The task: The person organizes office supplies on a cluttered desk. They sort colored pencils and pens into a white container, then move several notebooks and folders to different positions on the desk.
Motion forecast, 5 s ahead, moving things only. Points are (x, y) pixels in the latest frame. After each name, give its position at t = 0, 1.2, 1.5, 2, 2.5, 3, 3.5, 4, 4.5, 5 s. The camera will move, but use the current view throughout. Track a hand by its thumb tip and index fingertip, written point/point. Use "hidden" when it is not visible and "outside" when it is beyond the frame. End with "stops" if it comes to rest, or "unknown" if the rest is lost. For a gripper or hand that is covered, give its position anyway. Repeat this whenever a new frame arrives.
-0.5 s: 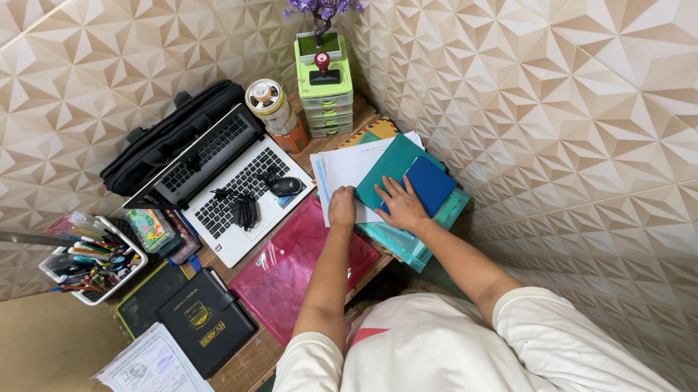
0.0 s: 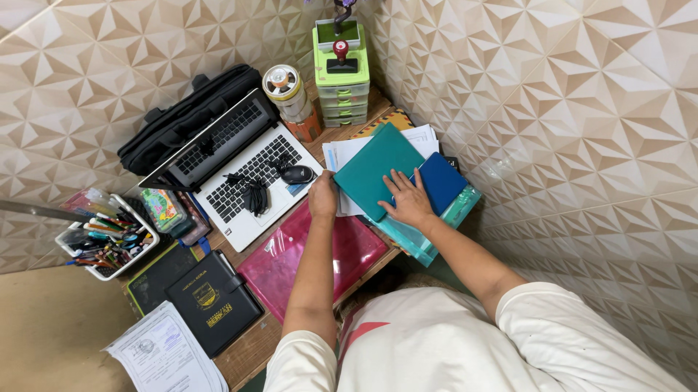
teal organizer notebook: (378, 172) (303, 180) (247, 242) (198, 313) (219, 307) (221, 306) (222, 306) (206, 313) stops
blue notebook: (440, 182) (440, 182) (440, 182) (440, 182) (440, 182) (440, 182) (440, 182) (440, 182) (440, 182) (415, 191)
left hand: (330, 180)/(333, 175) (275, 208)/(295, 202) (219, 249)/(245, 241) (185, 334)/(194, 320) (197, 340)/(191, 327) (200, 338)/(196, 327) (206, 335)/(196, 329) (215, 311)/(193, 296) (288, 256)/(267, 234) (371, 216)/(363, 191)
right hand: (379, 203)/(385, 176) (311, 220)/(290, 204) (257, 282)/(231, 281) (211, 329)/(202, 302) (238, 306)/(240, 274) (239, 305)/(239, 275) (238, 308)/(235, 280) (222, 306)/(216, 282) (303, 243)/(311, 218) (402, 203)/(427, 185)

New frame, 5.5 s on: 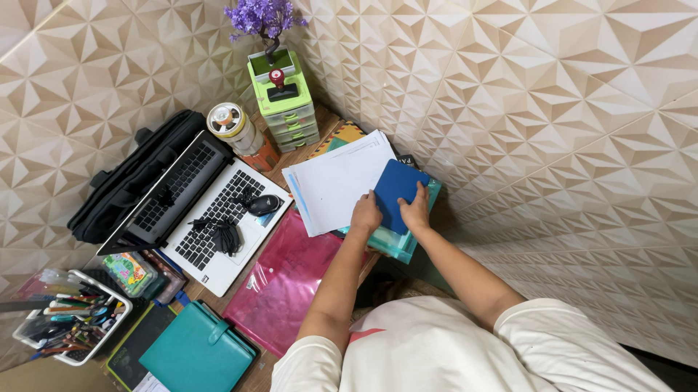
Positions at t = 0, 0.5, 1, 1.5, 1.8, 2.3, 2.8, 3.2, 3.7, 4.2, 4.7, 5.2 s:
blue notebook: (398, 195) (394, 201) (377, 195) (272, 262) (229, 320) (222, 340) (225, 339) (218, 338) (216, 346) stops
left hand: (377, 208)/(369, 189) (375, 208)/(368, 194) (362, 210)/(351, 202) (263, 291)/(239, 283) (218, 360)/(195, 356) (205, 385)/(187, 383) (203, 388)/(186, 382) (200, 386)/(172, 373) (261, 329)/(240, 310) (292, 307)/(272, 293) (298, 303)/(279, 294) (287, 291)/(259, 287)
right hand: (399, 198)/(422, 180) (406, 197)/(419, 192) (388, 200)/(400, 175) (283, 265)/(285, 234) (238, 326)/(231, 300) (224, 350)/(219, 326) (226, 348)/(222, 323) (225, 346)/(217, 324) (270, 300)/(258, 286) (287, 260)/(276, 258) (275, 253)/(273, 251) (258, 244)/(257, 243)

